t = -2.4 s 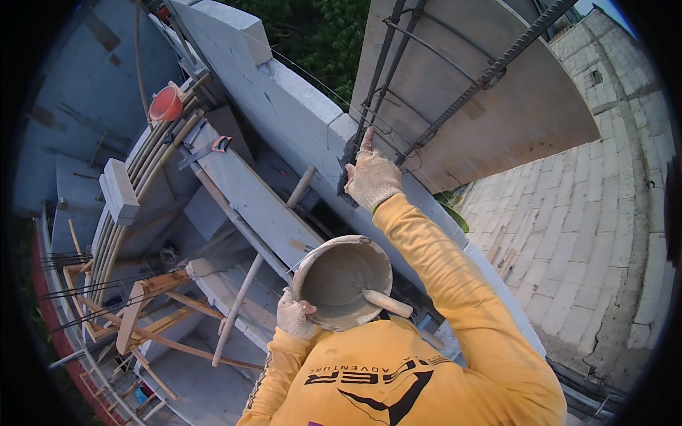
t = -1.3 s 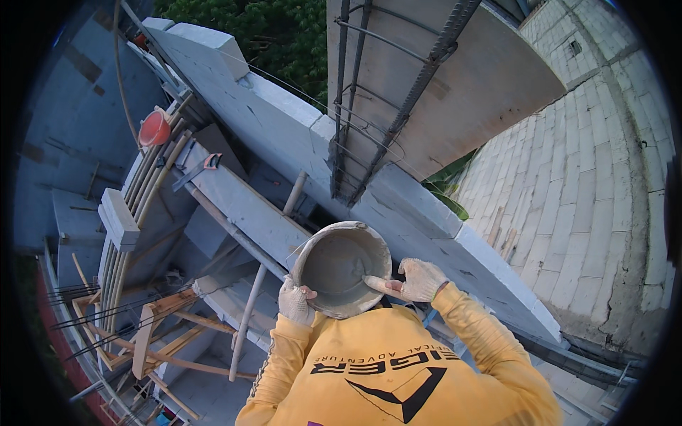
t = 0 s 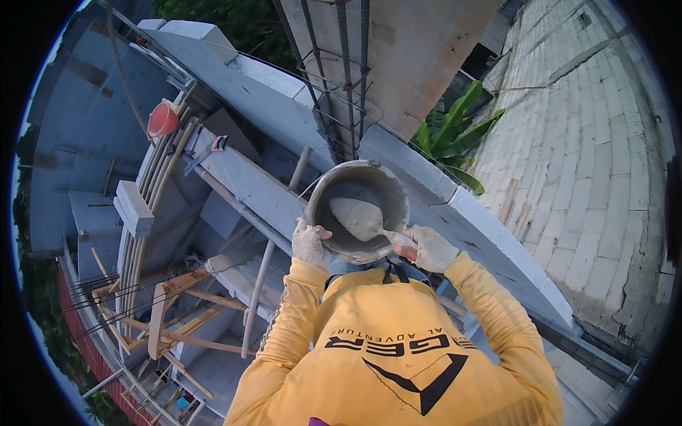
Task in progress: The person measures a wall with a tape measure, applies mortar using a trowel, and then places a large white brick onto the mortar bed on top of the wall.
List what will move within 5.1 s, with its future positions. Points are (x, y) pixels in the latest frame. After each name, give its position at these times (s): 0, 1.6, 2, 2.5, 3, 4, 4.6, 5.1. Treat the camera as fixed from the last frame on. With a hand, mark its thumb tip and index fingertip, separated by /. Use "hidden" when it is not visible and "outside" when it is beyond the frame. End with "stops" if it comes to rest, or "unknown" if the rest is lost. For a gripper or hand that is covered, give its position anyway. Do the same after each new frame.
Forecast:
grey mortar bucket: (357, 211) (346, 222) (390, 220) (403, 220) (381, 222) (349, 228) (373, 243) (375, 247)
wooden-handled trowel: (371, 225) (442, 197) (393, 251) (422, 229) (445, 193) (475, 212) (477, 220) (476, 235)
left hand: (321, 228)/(314, 214) (307, 240)/(300, 224) (355, 232)/(353, 212) (369, 226)/(369, 205) (345, 236)/(339, 223) (311, 247)/(307, 228) (336, 259)/(332, 236) (336, 266)/(334, 240)
right hand: (397, 248)/(407, 243) (458, 238)/(465, 223) (423, 270)/(427, 261) (444, 255)/(449, 262) (459, 219)/(461, 224) (483, 244)/(489, 234) (491, 267)/(498, 254) (459, 266)/(474, 251)

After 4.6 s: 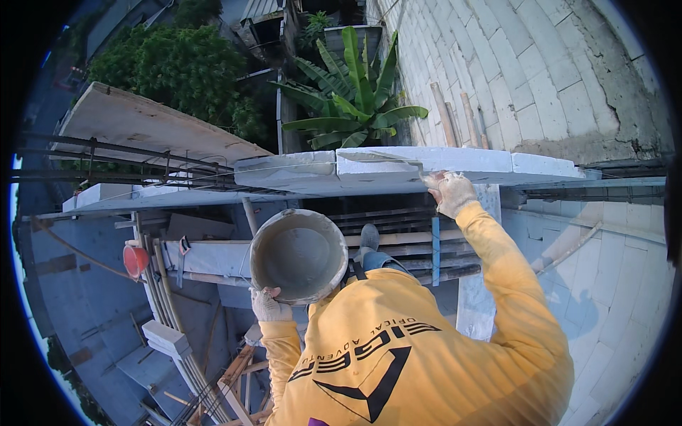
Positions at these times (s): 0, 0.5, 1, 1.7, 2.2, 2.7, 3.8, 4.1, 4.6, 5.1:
grey mortar bucket: (298, 257) (304, 258) (306, 256) (302, 277) (304, 275) (304, 280) (287, 296) (289, 301) (291, 296) (295, 297)
wooden-handled trowel: (389, 162) (412, 169) (415, 194) (431, 193) (430, 191) (398, 191) (309, 197) (297, 192) (308, 195) (285, 196)
left hand: (275, 290)/(262, 274) (277, 296)/(265, 276) (280, 292)/(269, 273) (282, 313)/(268, 296) (287, 312)/(273, 296) (284, 314)/(273, 303) (277, 330)/(266, 322) (281, 336)/(269, 327) (279, 327)/(270, 319) (284, 328)/(275, 322)
right hand: (436, 194)/(435, 175) (416, 208)/(420, 186) (428, 235)/(425, 211) (440, 203)/(447, 198) (440, 199)/(449, 197) (412, 204)/(419, 199) (321, 205)/(326, 208) (309, 200)/(319, 201) (318, 203)/(328, 199) (296, 204)/(307, 204)

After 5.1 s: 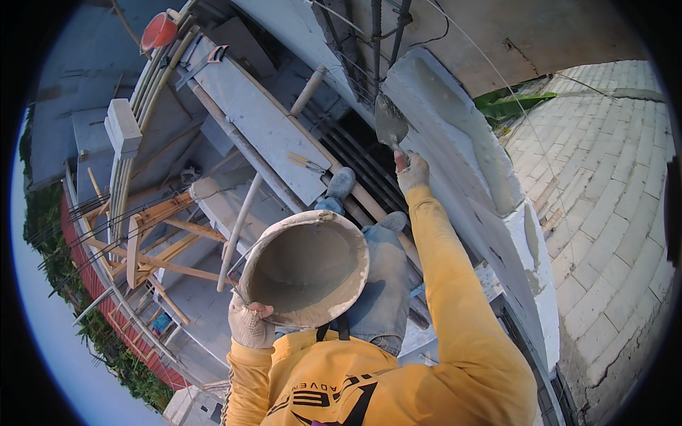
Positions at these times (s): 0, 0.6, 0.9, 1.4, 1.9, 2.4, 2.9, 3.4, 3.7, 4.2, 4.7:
grey mortar bucket: (305, 268) (305, 265) (287, 249) (275, 225) (313, 206) (310, 202) (324, 206) (385, 219) (410, 232) (407, 233) (355, 267)
wooden-handled trowel: (391, 128) (430, 181) (458, 174) (416, 213) (480, 183) (503, 215) (492, 247) (436, 275) (390, 256) (493, 260) (540, 283)
left hand: (262, 300)/(253, 274) (258, 290)/(254, 261) (233, 269)/(231, 244) (218, 241)/(222, 205) (249, 212)/(253, 179) (247, 206)/(252, 171) (252, 205)/(263, 170) (327, 194)/(351, 155) (358, 211)/(388, 166) (344, 231)/(347, 205) (296, 295)/(290, 270)
right hand: (395, 151)/(401, 161) (420, 227)/(432, 214) (423, 196)/(444, 191) (383, 250)/(401, 240) (461, 248)/(486, 227) (474, 272)/(505, 253) (456, 287)/(487, 276) (424, 303)/(435, 296) (404, 297)/(409, 297) (486, 300)/(494, 294) (531, 316)/(538, 309)

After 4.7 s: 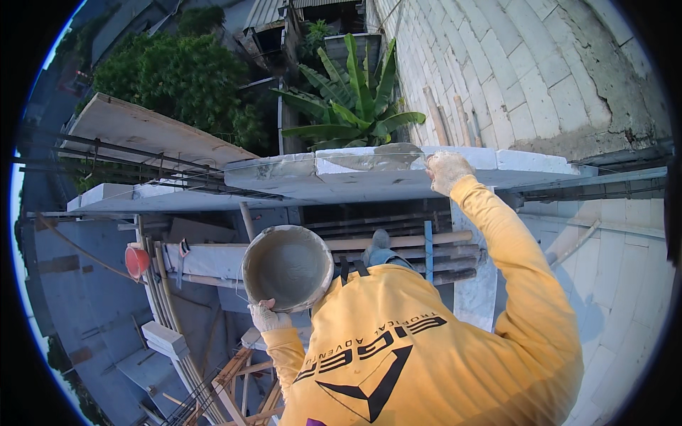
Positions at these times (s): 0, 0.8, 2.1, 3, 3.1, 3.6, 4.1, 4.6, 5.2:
grey mortar bucket: (288, 268) (306, 263) (348, 232) (253, 271) (248, 271) (237, 262) (233, 287) (242, 294) (233, 287)
wooden-handled trowel: (404, 159) (470, 159) (357, 249) (234, 184) (235, 182) (215, 277) (214, 283) stops
left hand: (269, 302)/(260, 294) (281, 297)/(272, 284) (326, 254)/(316, 237) (246, 294)/(238, 287) (241, 295)/(233, 286) (232, 293)/(222, 286) (231, 321)/(222, 318) (240, 329)/(235, 332) (229, 318)/(223, 321)
right hand: (434, 177)/(435, 168) (460, 197)/(468, 182) (387, 249)/(395, 242) (280, 181)/(280, 170) (286, 183)/(288, 172) (253, 266)/(256, 257) (232, 166)/(235, 160) (229, 160)/(231, 157) (228, 156)/(232, 153)

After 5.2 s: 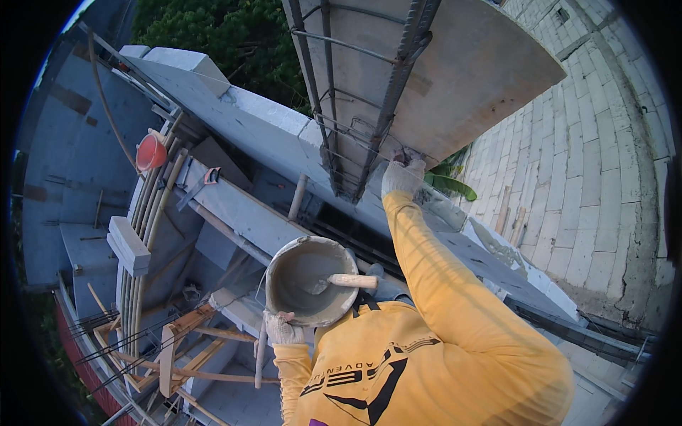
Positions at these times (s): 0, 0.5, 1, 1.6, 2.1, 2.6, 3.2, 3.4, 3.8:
grey mortar bucket: (311, 281) (311, 287) (314, 285) (315, 285) (317, 283) (319, 281) (300, 278) (285, 280) (252, 263)
left hand: (287, 311)/(276, 310) (287, 319)/(277, 319) (289, 316)/(280, 317) (292, 318)/(283, 312) (295, 314)/(286, 308) (295, 312)/(285, 304) (280, 311)/(275, 313) (269, 313)/(266, 316) (244, 291)/(244, 293)
right hand: (400, 157)/(403, 156) (385, 152)/(388, 147) (379, 161)/(388, 144) (374, 158)/(383, 149) (376, 155)/(382, 152) (376, 161)/(387, 150) (451, 253)/(447, 245) (460, 265)/(456, 259) (480, 289)/(478, 286)

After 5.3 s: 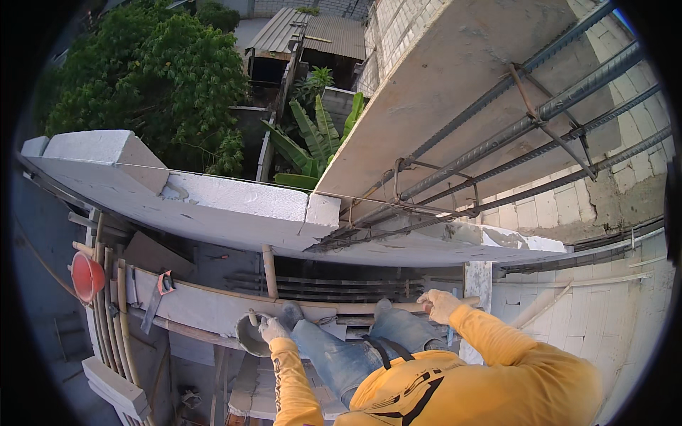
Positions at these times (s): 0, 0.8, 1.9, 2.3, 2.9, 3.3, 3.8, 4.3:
grey mortar bucket: (254, 334) (278, 352) stops
left hand: (268, 317)/(263, 310) (361, 210)/(361, 212) (358, 202)/(354, 206) (356, 203)/(352, 212) (358, 200)/(359, 217) (359, 202)/(360, 215) (355, 207)/(345, 212) (367, 207)/(339, 204)
right hand: (427, 310)/(421, 301) (461, 325)/(460, 323) (454, 327)/(451, 327) (448, 329)/(446, 327) (447, 326)/(446, 325) (455, 330)/(452, 329) stops

